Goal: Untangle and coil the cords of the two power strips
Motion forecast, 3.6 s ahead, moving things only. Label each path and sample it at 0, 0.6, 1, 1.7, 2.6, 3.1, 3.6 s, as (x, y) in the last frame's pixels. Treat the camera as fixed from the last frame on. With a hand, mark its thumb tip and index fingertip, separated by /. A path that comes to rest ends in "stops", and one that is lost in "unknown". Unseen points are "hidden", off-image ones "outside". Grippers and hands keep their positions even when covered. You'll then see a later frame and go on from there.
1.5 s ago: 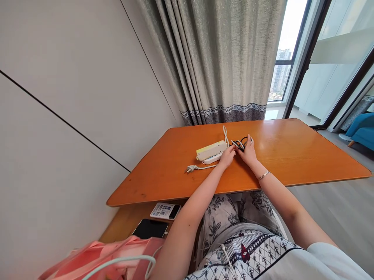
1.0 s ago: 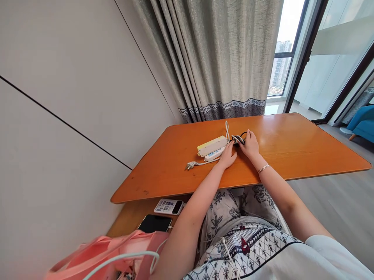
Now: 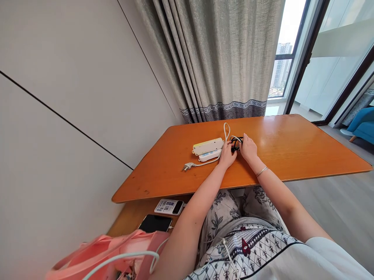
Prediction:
cream power strip with black cord: (207, 146) (208, 144) (209, 143) (208, 142) (207, 143) (204, 143) (200, 146)
white power strip with blue sockets and white cord: (210, 156) (209, 154) (209, 152) (204, 152) (201, 156) (201, 155) (206, 156)
left hand: (235, 151)/(235, 146) (233, 150)/(234, 146) (231, 152)/(238, 148) (230, 150)/(232, 145) (222, 148)/(225, 145) (215, 146)/(220, 141) (215, 148)/(216, 141)
right hand: (240, 141)/(243, 134) (237, 139)/(236, 142) (241, 135)/(240, 140) (244, 136)/(244, 129) (255, 139)/(251, 135) (257, 136)/(252, 134) (258, 135)/(257, 134)

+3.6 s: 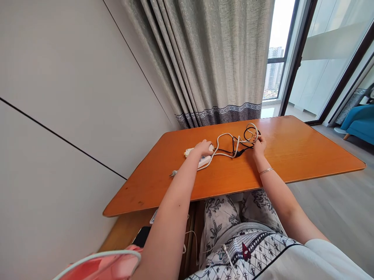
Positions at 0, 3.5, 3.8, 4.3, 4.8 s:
cream power strip with black cord: (196, 152) (210, 147) (222, 153) (227, 160) (214, 173)
white power strip with blue sockets and white cord: (203, 162) (183, 168) stops
right hand: (254, 139)/(253, 138) (223, 69)/(217, 79) (222, 49)/(215, 59) (215, 95)/(216, 91) (236, 128)/(241, 132)

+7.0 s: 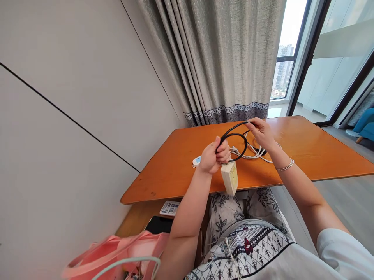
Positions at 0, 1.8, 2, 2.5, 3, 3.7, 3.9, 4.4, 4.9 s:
cream power strip with black cord: (230, 178) (226, 174) (221, 171) (221, 166) (224, 169) (230, 186) (233, 190) (226, 176) (226, 173)
left hand: (218, 129)/(216, 150) (197, 130)/(200, 147) (186, 129)/(192, 147) (187, 130)/(198, 147) (211, 135)/(217, 149) (219, 136)/(216, 156) (213, 137)/(212, 153) (188, 136)/(195, 149) (216, 152)/(222, 158)
right hand: (246, 124)/(244, 127) (268, 88)/(258, 81) (257, 114)/(252, 108) (249, 154)/(237, 147) (236, 164)/(233, 166) (229, 140)/(226, 141) (232, 141)/(225, 141) (246, 156)/(243, 151) (234, 170)/(232, 175)

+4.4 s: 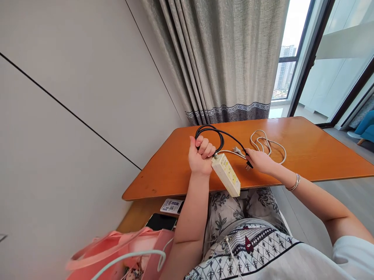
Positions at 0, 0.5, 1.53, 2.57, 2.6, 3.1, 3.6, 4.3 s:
cream power strip with black cord: (226, 175) (228, 172) (238, 177) (237, 176) (237, 176) (241, 190) (247, 142) (248, 138)
left hand: (190, 135)/(197, 148) (217, 150)/(223, 157) unknown
right hand: (246, 156)/(243, 151) (235, 169)/(233, 174) (239, 143)/(235, 129) (239, 156)/(238, 149) (238, 159)/(238, 150) (236, 172)/(229, 174) (235, 158)/(236, 143) (245, 138)/(244, 138)

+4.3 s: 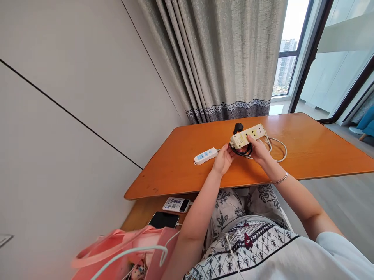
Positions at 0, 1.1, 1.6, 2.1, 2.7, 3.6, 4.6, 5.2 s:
cream power strip with black cord: (248, 136) (284, 115) (283, 122) (284, 124) stops
white power strip with blue sockets and white cord: (206, 156) (206, 156) (206, 156) (206, 156) (206, 156) (206, 155) (195, 160) (228, 175)
left hand: (230, 142)/(235, 142) (238, 152)/(236, 151) (243, 156)/(240, 154) (245, 157)/(242, 156) (247, 159)/(244, 159) (241, 161)/(243, 158) (215, 141)/(216, 140) (208, 131)/(209, 141)
right hand: (244, 135)/(244, 136) (278, 117)/(281, 117) (278, 124)/(282, 122) (278, 123)/(285, 123) (290, 125)/(298, 127) (249, 163)/(251, 161) unknown

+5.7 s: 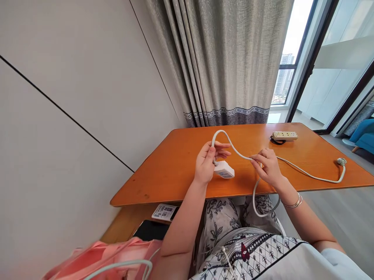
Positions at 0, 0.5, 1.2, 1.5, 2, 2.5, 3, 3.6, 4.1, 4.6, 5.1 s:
white power strip with blue sockets and white cord: (224, 170) (238, 188) (244, 192) (237, 187) (234, 182) (238, 186) (248, 208) (242, 196) (237, 180) (231, 174) (236, 182)
left hand: (214, 146)/(220, 147) (241, 157)/(241, 167) (223, 150)/(221, 165) (210, 147)/(218, 162) (219, 153)/(222, 170) (237, 164)/(241, 177) (240, 163)/(237, 178) (203, 150)/(205, 163) (208, 151)/(213, 165) (227, 165)/(228, 167) (238, 165)/(238, 176)
right hand: (252, 160)/(248, 160) (237, 165)/(237, 152) (244, 165)/(240, 154) (252, 184)/(244, 169) (247, 183)/(248, 180) (241, 182)/(239, 179) (244, 166)/(240, 166) (259, 165)/(254, 164) (253, 172)/(245, 166) (237, 203)/(228, 186) (252, 181)/(244, 176)

